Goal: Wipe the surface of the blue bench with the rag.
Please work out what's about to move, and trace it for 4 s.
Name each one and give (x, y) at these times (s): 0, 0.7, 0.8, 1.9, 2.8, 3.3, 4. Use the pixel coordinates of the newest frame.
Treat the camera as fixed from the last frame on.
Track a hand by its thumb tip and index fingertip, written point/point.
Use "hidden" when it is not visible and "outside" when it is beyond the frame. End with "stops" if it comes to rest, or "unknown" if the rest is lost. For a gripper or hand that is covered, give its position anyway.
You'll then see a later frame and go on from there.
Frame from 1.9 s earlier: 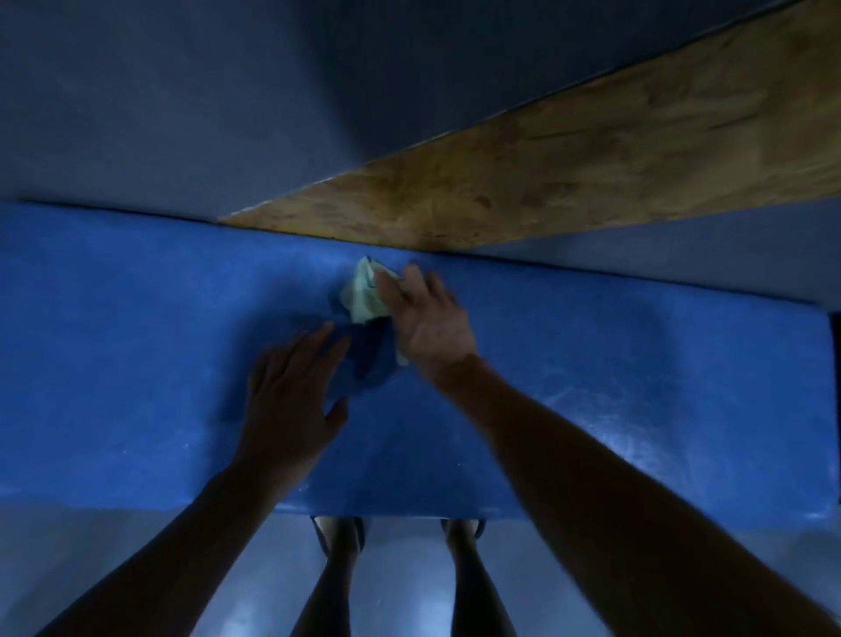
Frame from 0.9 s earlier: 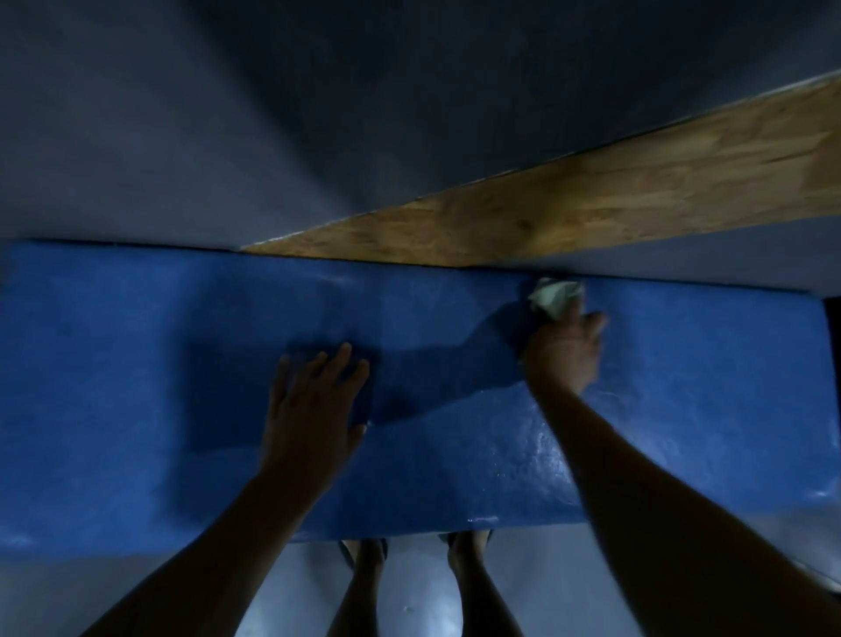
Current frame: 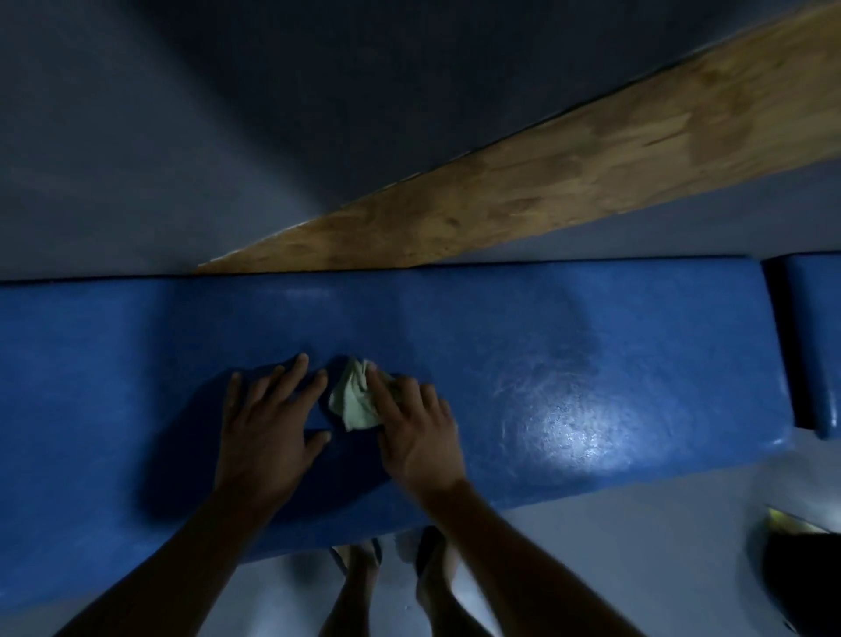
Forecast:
light green rag: (357, 397) (412, 452) (501, 421) (437, 512) (586, 439) (316, 521) (302, 515)
left hand: (324, 440)/(317, 376) (318, 441)/(317, 376) (318, 442)/(319, 378) (343, 521)/(352, 465) (269, 557)/(275, 493) (152, 581)/(165, 509) (91, 589)/(111, 514)
right hand: (379, 428)/(374, 368) (445, 458)/(424, 413) (527, 441)/(519, 392) (470, 539)/(454, 478) (583, 473)/(602, 429) (341, 540)/(339, 503) (322, 543)/(324, 500)

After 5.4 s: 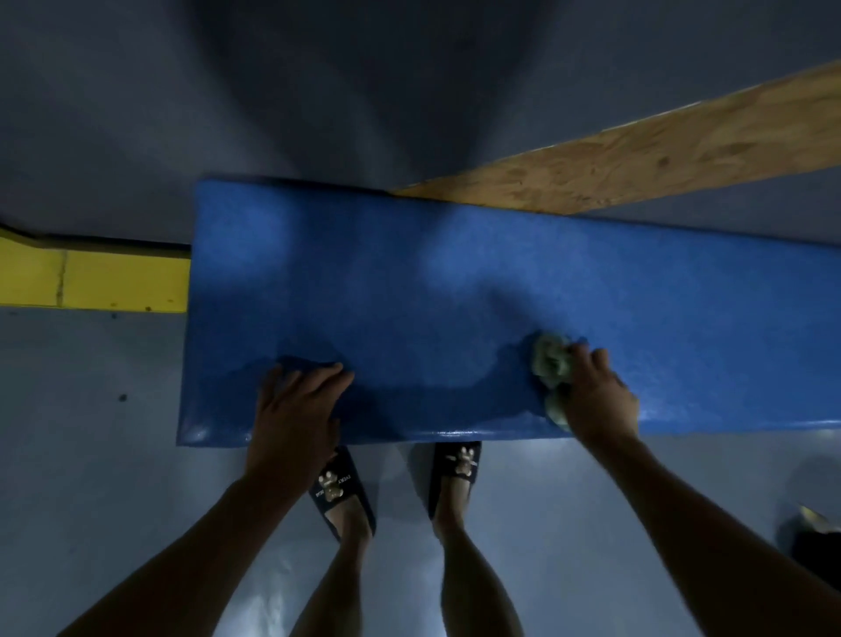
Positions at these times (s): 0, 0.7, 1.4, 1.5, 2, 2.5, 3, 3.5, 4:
light green rag: (553, 366) (574, 310) (583, 254) (526, 244) (587, 232) (509, 227) (402, 216) (494, 222) (426, 227)
left hand: (332, 426)/(343, 375) (353, 380)/(349, 314) (350, 384)/(353, 315) (351, 385)/(352, 316) (351, 385)/(354, 316) (353, 385)/(354, 318) (353, 389)/(354, 319) (279, 326)/(281, 279) (229, 336)/(221, 284)
right hand: (572, 387)/(579, 351) (592, 326)/(595, 302) (598, 274)/(595, 255) (534, 274)/(532, 253) (605, 238)/(597, 218) (535, 242)/(518, 212) (415, 249)/(416, 211) (494, 251)/(509, 222) (440, 245)/(440, 212)

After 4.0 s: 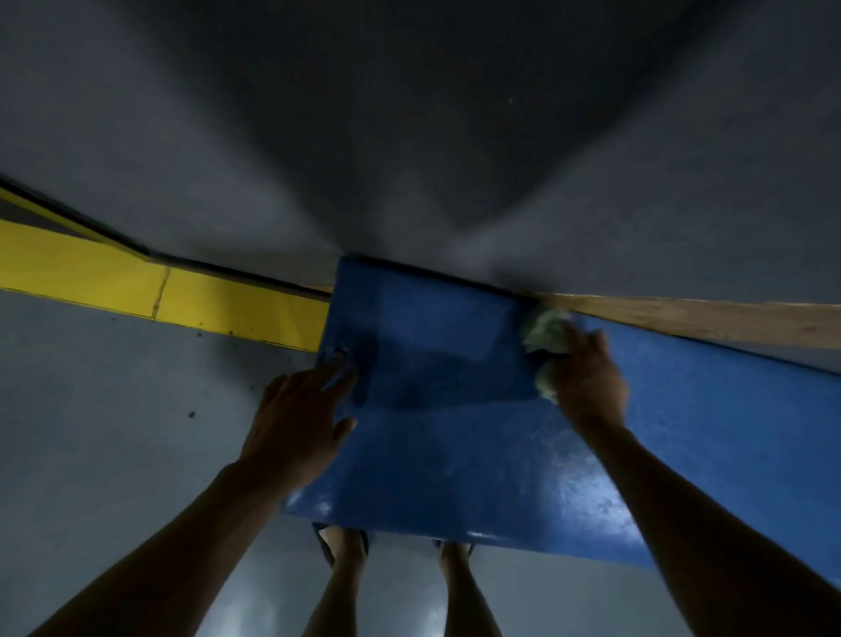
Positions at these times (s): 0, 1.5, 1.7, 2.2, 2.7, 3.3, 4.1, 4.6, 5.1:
light green rag: (548, 338) (490, 397) (400, 442) (459, 450) (599, 506) (552, 516) (335, 497) (322, 439) (312, 359)
left hand: (353, 420)/(351, 366) (353, 428)/(358, 365) (348, 431)/(354, 369) (347, 430)/(353, 367) (323, 472)/(330, 414) (279, 472)/(295, 425) (240, 462)/(254, 421) (210, 464)/(222, 423) (204, 466)/(220, 426)
right hand: (562, 361)/(564, 325) (478, 439)/(508, 392) (433, 473)/(420, 423) (471, 498)/(479, 445) (597, 547)/(624, 499) (547, 553)/(578, 508) (327, 535)/(368, 480) (347, 463)/(338, 419) (329, 352)/(317, 329)

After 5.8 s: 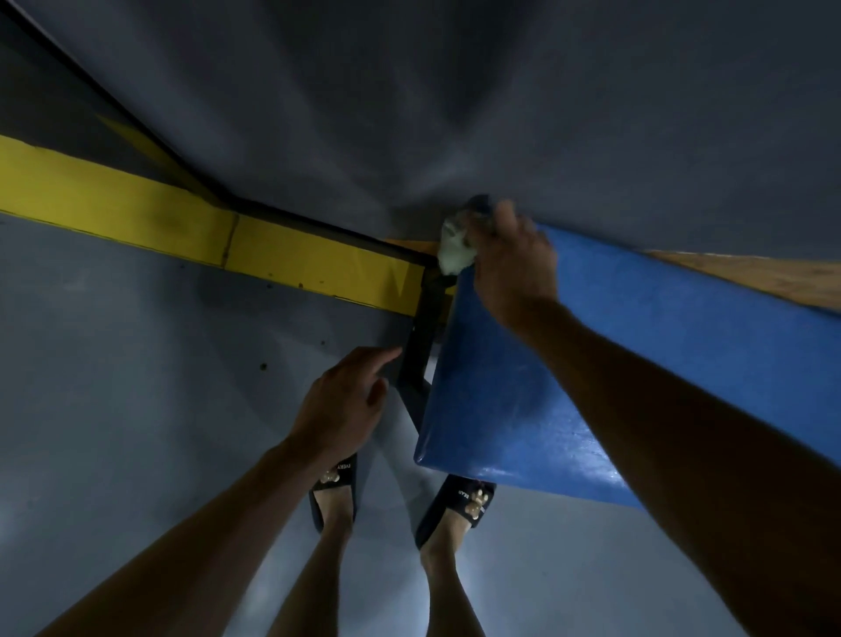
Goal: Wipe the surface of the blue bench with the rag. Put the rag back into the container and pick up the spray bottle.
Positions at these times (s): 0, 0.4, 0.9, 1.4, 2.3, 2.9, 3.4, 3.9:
light green rag: (457, 244) (484, 227) (535, 229) (590, 290) (640, 488) outside hidden hidden
left hand: (384, 377)/(396, 340) (409, 359)/(421, 322) (417, 358)/(426, 321) (443, 368)/(457, 335) (577, 476)/(593, 458) unknown
right hand: (484, 263)/(468, 218) (530, 234)/(513, 212) (534, 270)/(547, 237) (629, 315)/(622, 277) (678, 546)/(676, 490) outside unknown

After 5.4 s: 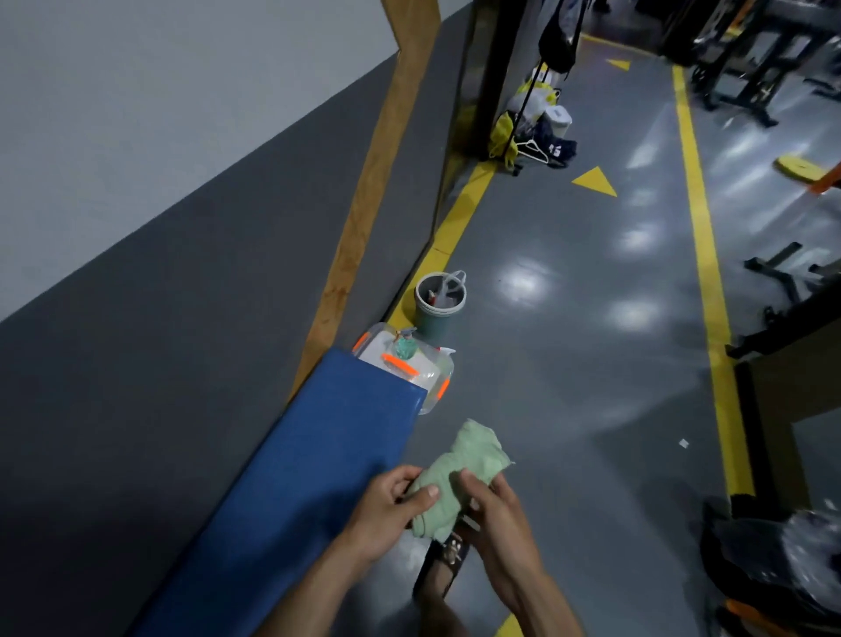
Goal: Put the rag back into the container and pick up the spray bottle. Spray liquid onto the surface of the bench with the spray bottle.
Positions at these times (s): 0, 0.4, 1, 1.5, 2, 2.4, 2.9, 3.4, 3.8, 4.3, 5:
light green rag: (459, 479) (471, 385) (473, 377) (421, 382) stops
translucent teal spray bottle: (405, 345) (405, 345) (405, 345) (405, 345) (405, 345) (431, 341) (481, 287) (480, 299) (503, 343) (497, 349) (492, 349)
left hand: (439, 491)/(434, 484) (472, 355)/(469, 358) (429, 324)/(429, 325) (421, 351)/(418, 350) (406, 330)/(404, 329) (431, 317)/(430, 314) (460, 247)/(455, 246) (450, 251)/(453, 255) (468, 298)/(482, 328) (447, 337)/(481, 365) (416, 388)/(429, 398)
right hand: (460, 480)/(455, 465) (483, 363)/(483, 341) (470, 333)/(472, 331) (449, 362)/(447, 359) (463, 345)/(458, 347) (448, 316)/(443, 306) (461, 253)/(452, 255) (462, 262)/(464, 273) (485, 320)/(501, 326) (484, 348)/(502, 347) (452, 346)/(451, 348)

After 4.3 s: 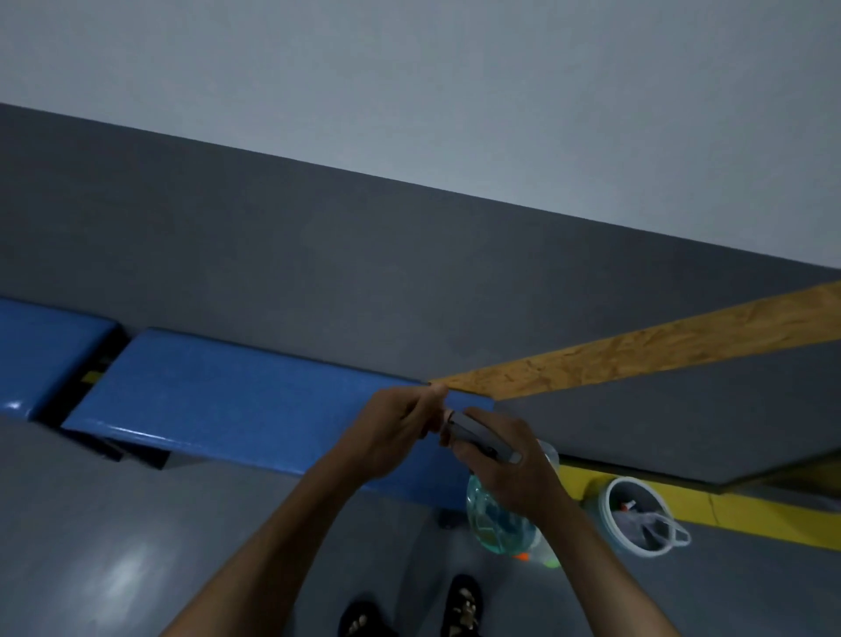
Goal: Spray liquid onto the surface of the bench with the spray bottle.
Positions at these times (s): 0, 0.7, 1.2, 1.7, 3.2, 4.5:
translucent teal spray bottle: (497, 496) (560, 573) (556, 533) (547, 484) (388, 491) (307, 383)
left hand: (441, 382)/(431, 432) (431, 429)/(434, 456) (436, 412)/(443, 432) (412, 421)/(424, 434) (151, 416)/(175, 423) (63, 328)/(79, 325)
right hand: (455, 435)/(459, 450) (524, 497)/(525, 501) (529, 463)/(528, 470) (526, 423)/(530, 432) (329, 442)/(338, 442) (253, 336)/(260, 345)

